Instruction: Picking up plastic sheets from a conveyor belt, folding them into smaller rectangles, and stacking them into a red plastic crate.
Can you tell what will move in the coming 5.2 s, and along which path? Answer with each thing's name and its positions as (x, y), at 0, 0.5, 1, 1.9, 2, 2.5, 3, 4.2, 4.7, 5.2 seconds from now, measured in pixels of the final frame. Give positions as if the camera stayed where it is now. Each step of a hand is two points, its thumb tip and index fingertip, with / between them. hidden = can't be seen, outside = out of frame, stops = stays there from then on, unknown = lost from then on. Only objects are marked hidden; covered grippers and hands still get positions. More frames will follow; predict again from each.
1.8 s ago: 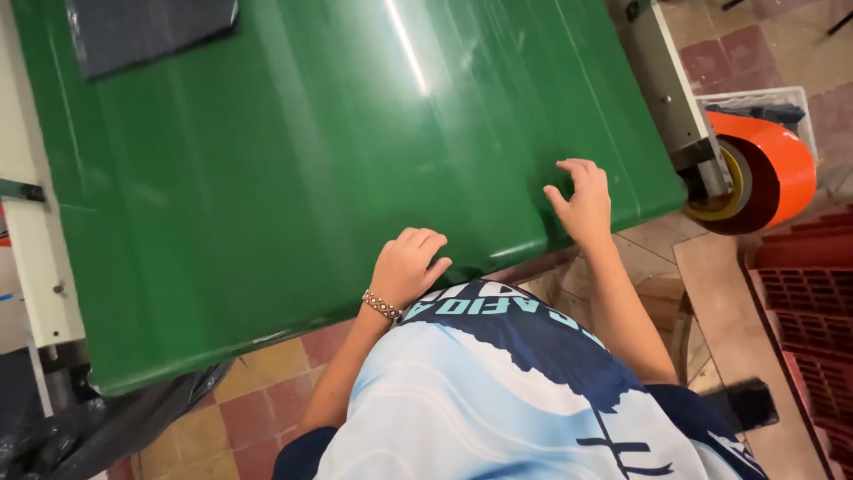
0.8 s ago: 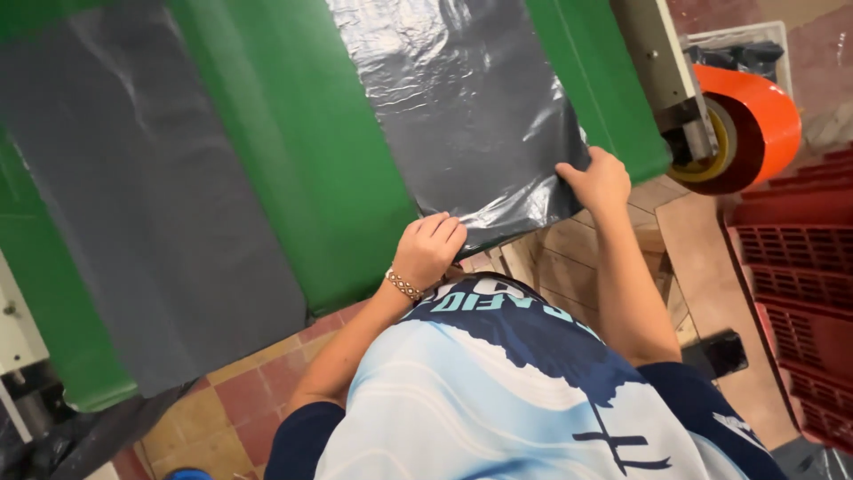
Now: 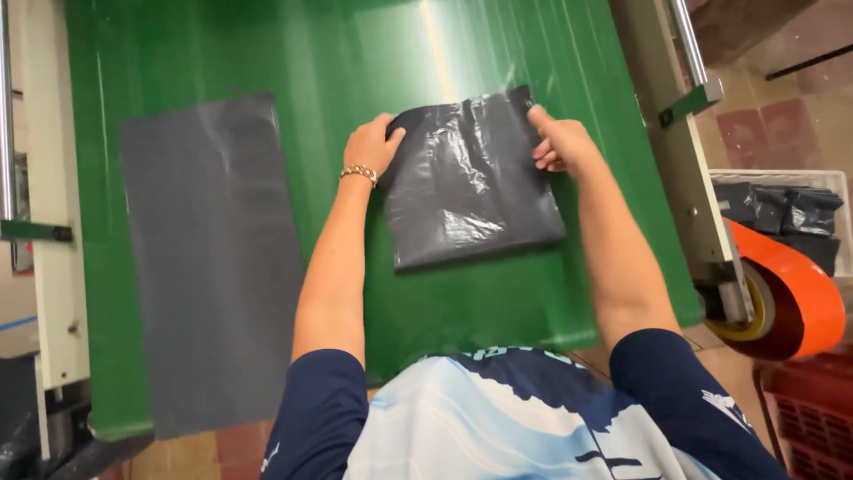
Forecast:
dark gray plastic sheet: (473, 184) (465, 185) (468, 173) (480, 223) (478, 223) (468, 220) (505, 233) (526, 236) stops
dark gray plastic sheet: (213, 260) (213, 260) (213, 260) (213, 260) (213, 260) (213, 260) (213, 260) (191, 291) (217, 194) (233, 176)
left hand: (401, 130)/(395, 126) (389, 145)/(399, 137) (458, 184)/(455, 175) (443, 215)/(432, 189) (491, 230)/(481, 197) (426, 264)/(421, 266) (460, 201)/(466, 232) (195, 397)/(200, 386) (105, 156)/(99, 146) (153, 127)/(118, 114)
right hand: (531, 109)/(535, 137) (499, 137)/(540, 113) (507, 126)/(544, 115) (539, 215)/(523, 201) (461, 220)/(461, 194) (473, 247)/(474, 207) (526, 274)/(521, 272) (295, 415)/(286, 384) (257, 139)/(263, 140) (265, 117)/(269, 79)

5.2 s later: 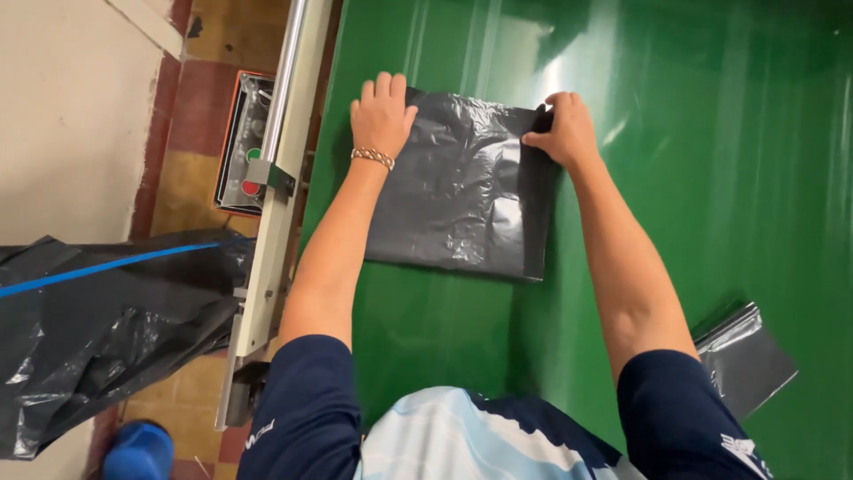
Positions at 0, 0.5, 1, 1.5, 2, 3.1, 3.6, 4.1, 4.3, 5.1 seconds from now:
dark gray plastic sheet: (746, 363) (746, 363) (746, 363) (746, 363) (746, 363) (746, 363) (718, 350) (752, 379) (785, 453) outside
dark gray plastic sheet: (464, 184) (462, 180) (443, 225) (450, 229) (474, 288) (704, 346) (703, 340) (733, 365) (759, 432) outside
left hand: (415, 107)/(398, 85) (421, 128)/(447, 154) (368, 194)/(352, 178) (391, 259)/(382, 264) (437, 247)/(445, 294) (707, 332)/(693, 314) (720, 326)/(703, 306) (750, 365)/(756, 347) (789, 450)/(806, 443) outside
right hand: (526, 138)/(549, 102) (519, 136)/(528, 124) (510, 265)/(507, 263) (467, 294)/(450, 258) (479, 357)/(462, 342) (755, 398)/(808, 389) (744, 378)/(786, 366) (769, 401)/outside (813, 479)/outside outside

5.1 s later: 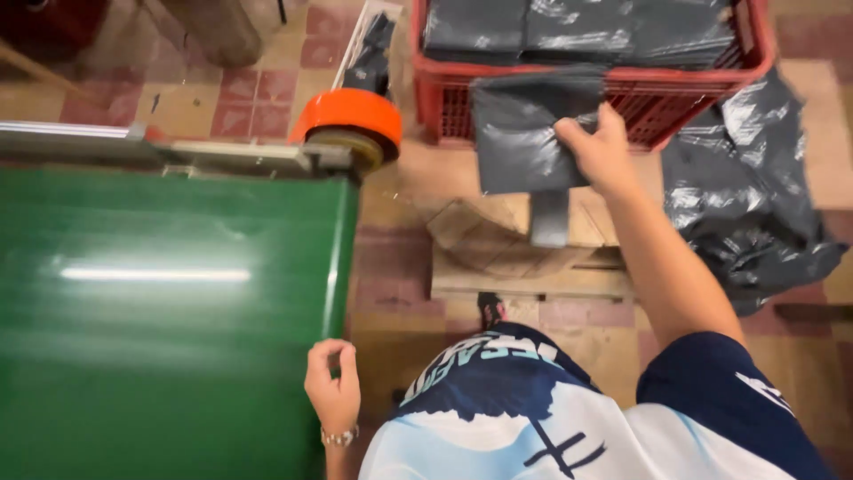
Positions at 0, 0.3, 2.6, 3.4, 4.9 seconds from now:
dark gray plastic sheet: (533, 133) outside hidden hidden hidden
dark gray plastic sheet: (533, 133) outside hidden hidden hidden
left hand: (345, 348)/(345, 346) (421, 286)/(423, 285) (354, 476)/(357, 476) outside (281, 430)/(286, 429)
right hand: (563, 124)/(567, 101) outside (431, 466)/(417, 464) outside outside/(320, 458)

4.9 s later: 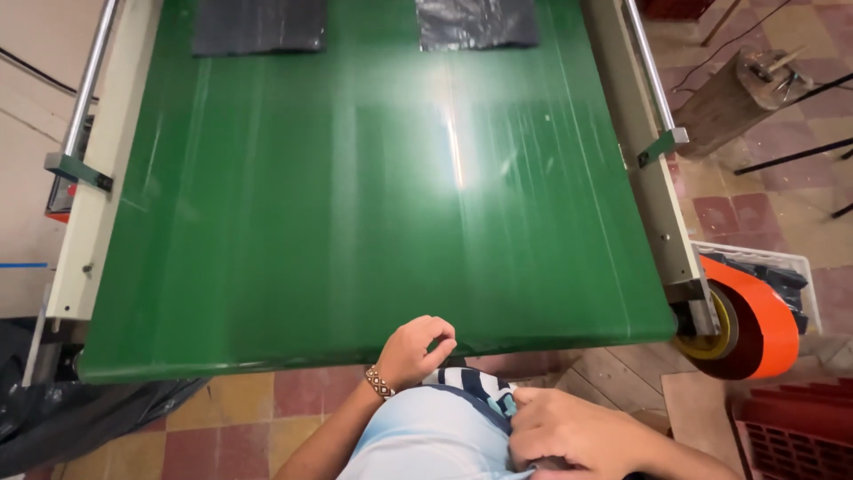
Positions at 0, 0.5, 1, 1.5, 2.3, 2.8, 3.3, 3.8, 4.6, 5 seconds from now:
dark gray plastic sheet: (477, 23) (477, 23) (500, 239) (501, 249) (513, 200) (494, 198) (492, 193) (488, 234) (510, 255) (518, 256)
left hand: (450, 341)/(449, 344) (463, 361)/(459, 354) (478, 362)/(495, 312) (477, 353)/(486, 325) (444, 233)/(436, 229) (433, 163)/(422, 168) (460, 172)/(466, 186) (392, 202)/(404, 212) (491, 289)/(475, 286) (490, 241)/(477, 243)
right hand: outside/(531, 473) (528, 373)/(542, 374) (568, 305)/(619, 307) (562, 316)/(590, 326) (611, 259)/(582, 229) (532, 165)/(551, 138) (523, 166)/(531, 154) (546, 250)/(544, 251) (473, 312)/(466, 296) (535, 283)/(529, 281)

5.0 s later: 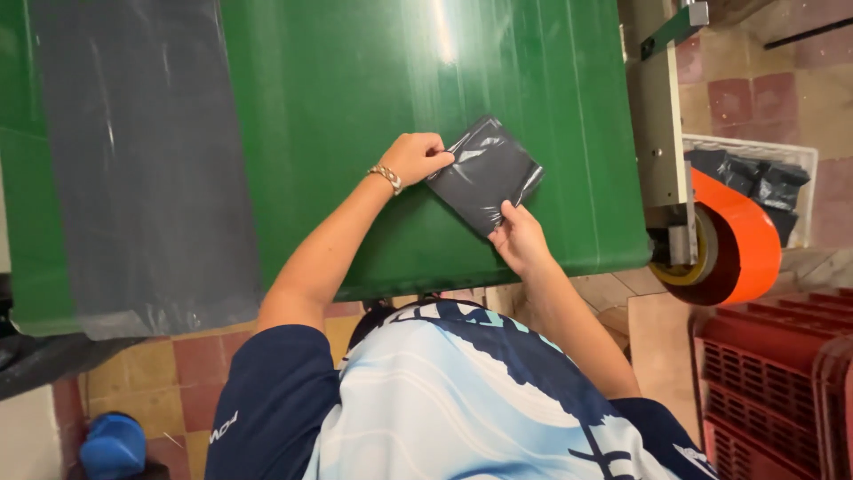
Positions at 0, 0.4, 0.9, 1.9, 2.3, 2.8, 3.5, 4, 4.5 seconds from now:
dark gray plastic sheet: (149, 160) (149, 160) (147, 168) (213, 87) (198, 91) (157, 112) (150, 114) (138, 120) (187, 160)
left hand: (453, 160)/(439, 161) (401, 216)/(377, 187) (138, 319)/(122, 300) (70, 3)/(72, 5) outside outside/(80, 77) (50, 151)/(20, 111) (82, 163)/(81, 171) (121, 134)/(154, 178)
right hand: (504, 205)/(499, 202) (512, 219)/(524, 207) (254, 315)/(195, 312) outside (213, 26)/outside (196, 91)/(170, 66) (222, 128)/(204, 130) (161, 172)/(122, 142) (206, 215)/(208, 220)

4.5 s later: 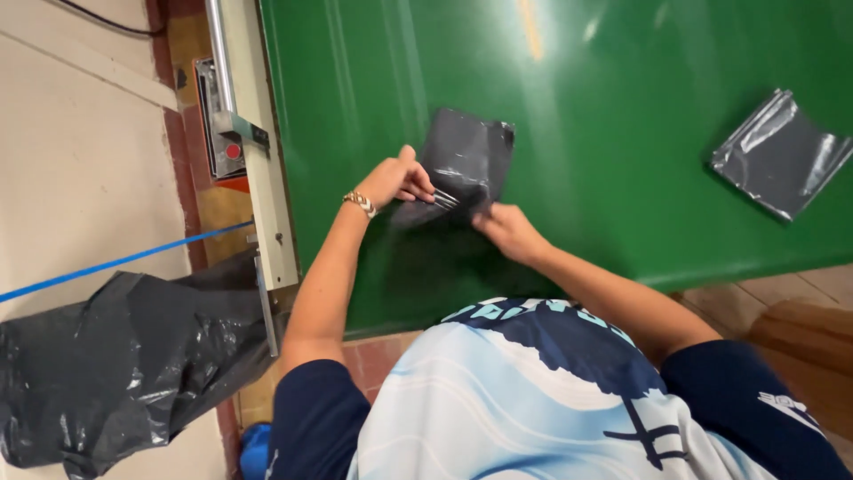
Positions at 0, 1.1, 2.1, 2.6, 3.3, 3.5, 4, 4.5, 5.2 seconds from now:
dark gray plastic sheet: (781, 156) (781, 156) (751, 162) outside outside outside stops
dark gray plastic sheet: (456, 168) (686, 173) (738, 160) outside outside outside stops
left hand: (409, 147)/(430, 189) (715, 136)/(706, 121) (752, 122)/(731, 113) outside (793, 244)/(792, 241) (746, 243)/(743, 237) (549, 252)/(544, 241) (475, 250)/(481, 244) (529, 256)/(520, 252)
right hand: (477, 221)/(475, 226) (707, 203)/(752, 176) (785, 168)/outside outside outside outside (711, 202)/(733, 180) (597, 204)/(616, 177) (498, 259)/(480, 224)

